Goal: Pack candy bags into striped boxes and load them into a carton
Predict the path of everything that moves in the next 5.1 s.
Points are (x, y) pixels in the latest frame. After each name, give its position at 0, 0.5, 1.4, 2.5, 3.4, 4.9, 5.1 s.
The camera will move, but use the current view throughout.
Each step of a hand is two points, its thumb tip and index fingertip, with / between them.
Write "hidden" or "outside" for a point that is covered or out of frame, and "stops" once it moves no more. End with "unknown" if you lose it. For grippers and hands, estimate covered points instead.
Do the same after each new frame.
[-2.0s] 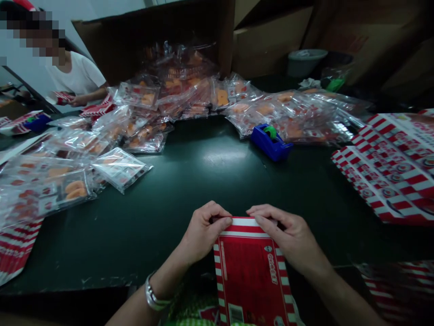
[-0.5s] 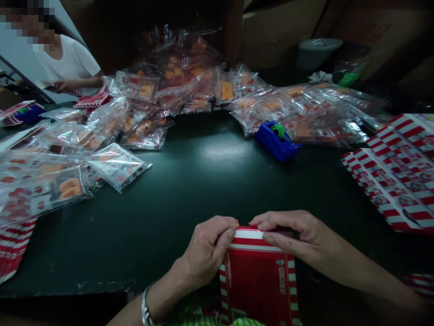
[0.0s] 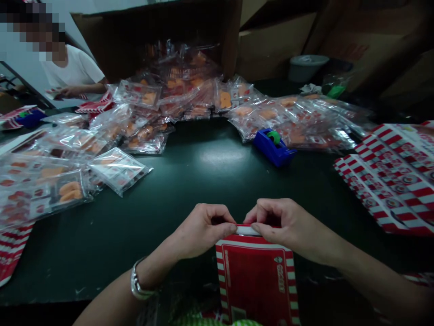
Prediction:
small red-and-white striped candy box: (256, 276) (254, 274) (260, 269) (264, 275) (265, 283) (251, 248) (250, 246)
left hand: (237, 227)/(238, 232) (234, 229)/(239, 231) (237, 238)/(231, 213) (235, 236)/(236, 223) (223, 238)/(224, 241) (241, 217)/(235, 223) (239, 216)/(235, 222)
right hand: (252, 225)/(263, 230) (246, 228)/(255, 234) (239, 226)/(249, 236) (247, 229)/(258, 243) (284, 227)/(277, 224) (289, 141)/(289, 139) (291, 134)/(289, 136)

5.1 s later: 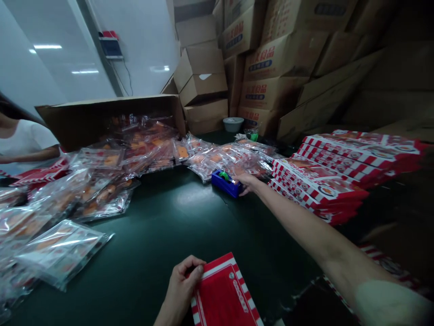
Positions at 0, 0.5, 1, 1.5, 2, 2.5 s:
small red-and-white striped candy box: (222, 295) (224, 289) (202, 276) (211, 262) (217, 285) (218, 278)
left hand: (206, 263)/(206, 272) (205, 262)/(206, 270) (186, 251)/(190, 248) (210, 281)/(223, 272) (206, 310)/(219, 298) (199, 292)/(198, 255)
right hand: (232, 174)/(233, 175) (239, 187)/(237, 188) (246, 182)/(247, 188) (225, 261)/(231, 273) unknown

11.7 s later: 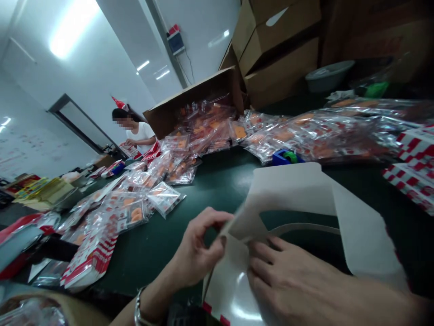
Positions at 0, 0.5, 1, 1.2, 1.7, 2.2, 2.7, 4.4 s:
large striped display box with white flaps: (298, 249) (296, 254) (296, 246) (306, 264) (321, 292) (329, 314) (308, 309) outside
left hand: (224, 233)/(232, 209) (267, 281)/(285, 251) (269, 216)/(246, 171) (271, 217)/(276, 218) (258, 226)/(276, 227) (259, 323)/(263, 283) (226, 237)/(226, 215) (294, 248)/(296, 210)
right hand: (257, 305)/(247, 284) outside/(313, 268) (339, 288)/(319, 265) (385, 308)/(366, 302) (307, 260)/(280, 210) (297, 258)/(275, 215) (278, 250)/(273, 207) outside

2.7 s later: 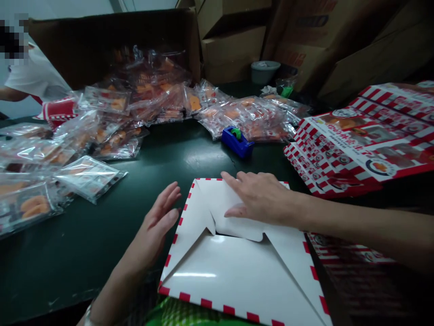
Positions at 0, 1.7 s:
large striped display box with white flaps: (241, 249) (248, 262)
left hand: (179, 211)/(178, 189) (236, 208)/(239, 177)
right hand: (224, 211)/(222, 176) (331, 286)/(314, 252)

